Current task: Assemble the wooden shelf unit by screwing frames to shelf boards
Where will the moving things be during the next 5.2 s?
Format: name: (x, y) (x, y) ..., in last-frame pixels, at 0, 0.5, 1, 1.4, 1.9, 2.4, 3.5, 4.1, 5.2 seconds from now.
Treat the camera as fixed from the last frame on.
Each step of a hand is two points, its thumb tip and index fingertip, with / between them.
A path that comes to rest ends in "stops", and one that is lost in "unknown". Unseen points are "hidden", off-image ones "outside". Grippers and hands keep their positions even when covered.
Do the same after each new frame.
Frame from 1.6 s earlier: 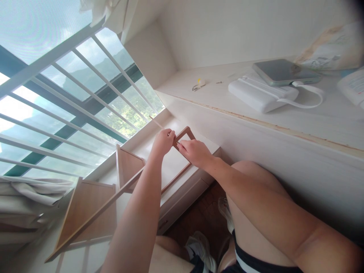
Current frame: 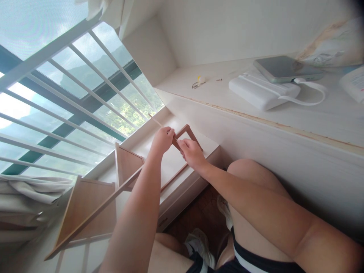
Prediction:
right hand: (179, 141)/(185, 151) (179, 144)/(185, 150) (178, 144)/(182, 153) (177, 145)/(180, 154) (178, 145)/(180, 155) (179, 143)/(181, 153) (179, 144)/(182, 152) (177, 143)/(180, 152) (179, 144)/(183, 149)

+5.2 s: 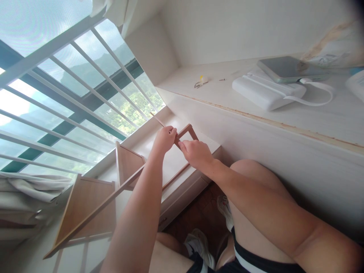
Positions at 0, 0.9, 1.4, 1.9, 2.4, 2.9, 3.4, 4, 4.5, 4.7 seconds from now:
right hand: (181, 143)/(184, 149) (181, 141)/(184, 154) (180, 142)/(185, 154) (178, 142)/(187, 151) (179, 143)/(184, 155) (179, 142)/(184, 154) (178, 141)/(185, 152) (178, 142)/(186, 148) (182, 134)/(185, 148) (184, 132)/(184, 147)

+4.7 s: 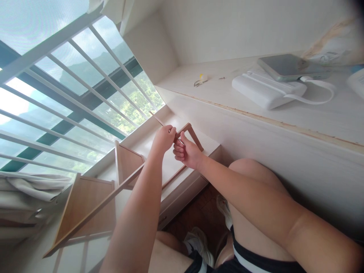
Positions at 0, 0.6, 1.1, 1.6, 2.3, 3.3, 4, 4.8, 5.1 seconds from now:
right hand: (183, 131)/(183, 146) (174, 133)/(182, 145) (176, 126)/(183, 142) (179, 126)/(183, 145) (174, 134)/(182, 147) (177, 140)/(186, 150) stops

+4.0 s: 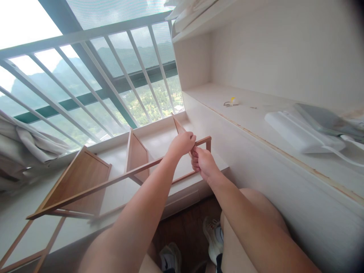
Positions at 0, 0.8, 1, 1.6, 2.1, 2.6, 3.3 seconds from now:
left hand: (194, 137)/(192, 144) (193, 137)/(193, 141) (192, 138)/(193, 140) (191, 138)/(193, 142) (192, 138)/(193, 142) (191, 138)/(192, 142) (182, 154)/(185, 158)
right hand: (193, 148)/(199, 155) (192, 147)/(199, 155) (193, 148)/(200, 159) (192, 148)/(201, 155) (194, 148)/(201, 156) (192, 151)/(200, 160) (187, 184)/(195, 193)

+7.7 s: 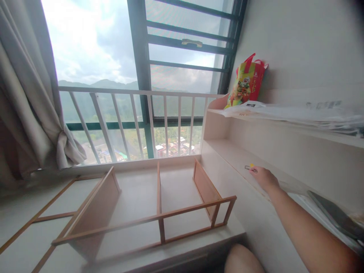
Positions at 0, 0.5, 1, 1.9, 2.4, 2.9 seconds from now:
right hand: (251, 172)/(251, 171) (253, 167)/(254, 168) (256, 167)/(258, 167) (254, 166)/(252, 165) unknown

